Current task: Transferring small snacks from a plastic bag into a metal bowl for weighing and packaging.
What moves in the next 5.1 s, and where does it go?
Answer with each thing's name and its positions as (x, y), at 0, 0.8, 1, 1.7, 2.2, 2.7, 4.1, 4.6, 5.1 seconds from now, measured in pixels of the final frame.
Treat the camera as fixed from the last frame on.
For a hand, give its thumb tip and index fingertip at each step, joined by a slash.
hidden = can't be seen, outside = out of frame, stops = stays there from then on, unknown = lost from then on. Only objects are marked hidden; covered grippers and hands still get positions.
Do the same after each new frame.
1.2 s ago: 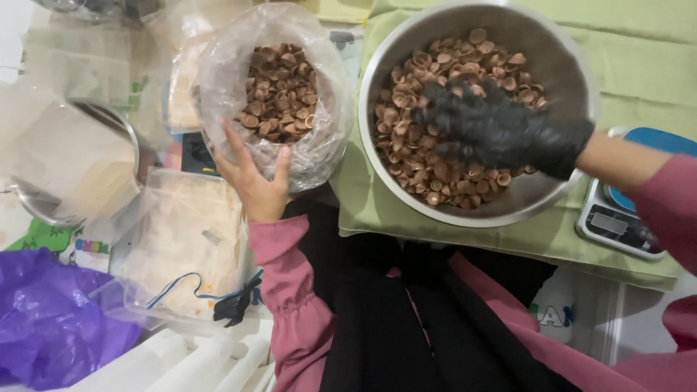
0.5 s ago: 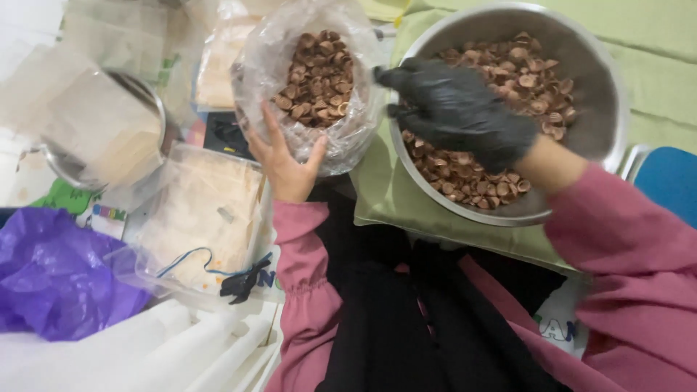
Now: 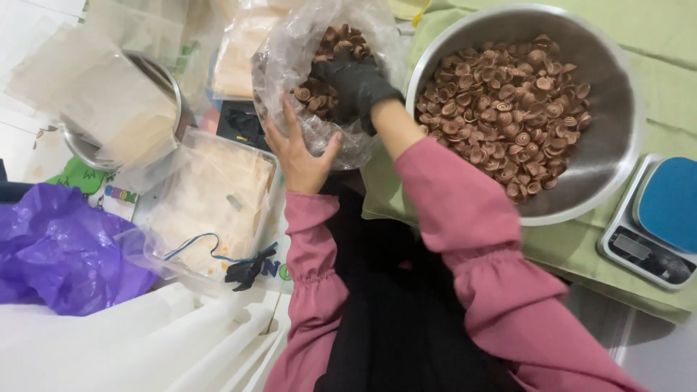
right hand: (350, 112)/(312, 67) (320, 65)/(328, 60) (319, 54)/(320, 64) (480, 106)/(459, 63) (314, 111)/(315, 51) (327, 103)/(312, 83) (380, 91)/(368, 72) (348, 115)/(315, 58) (337, 113)/(301, 77)

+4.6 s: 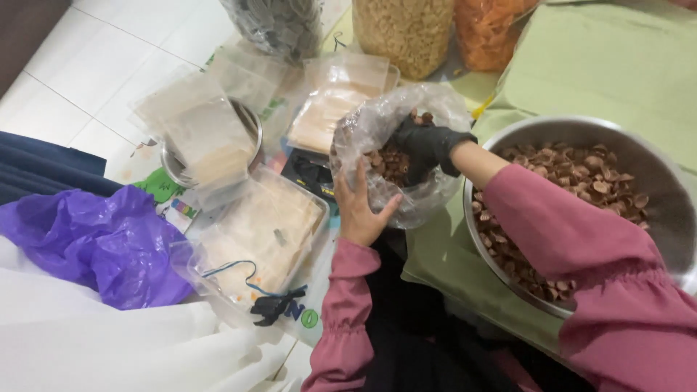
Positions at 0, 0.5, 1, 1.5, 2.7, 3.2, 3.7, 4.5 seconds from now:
handful of brown shell snacks: hidden hidden (400, 135) (435, 145) hidden hidden hidden hidden
right hand: (408, 187)/(388, 135) (399, 182)/(374, 148) (382, 154)/(389, 146) (429, 161)/(425, 151) (390, 185)/(377, 143) (380, 179)/(375, 147) (383, 183)/(372, 147) (389, 161)/(394, 149)

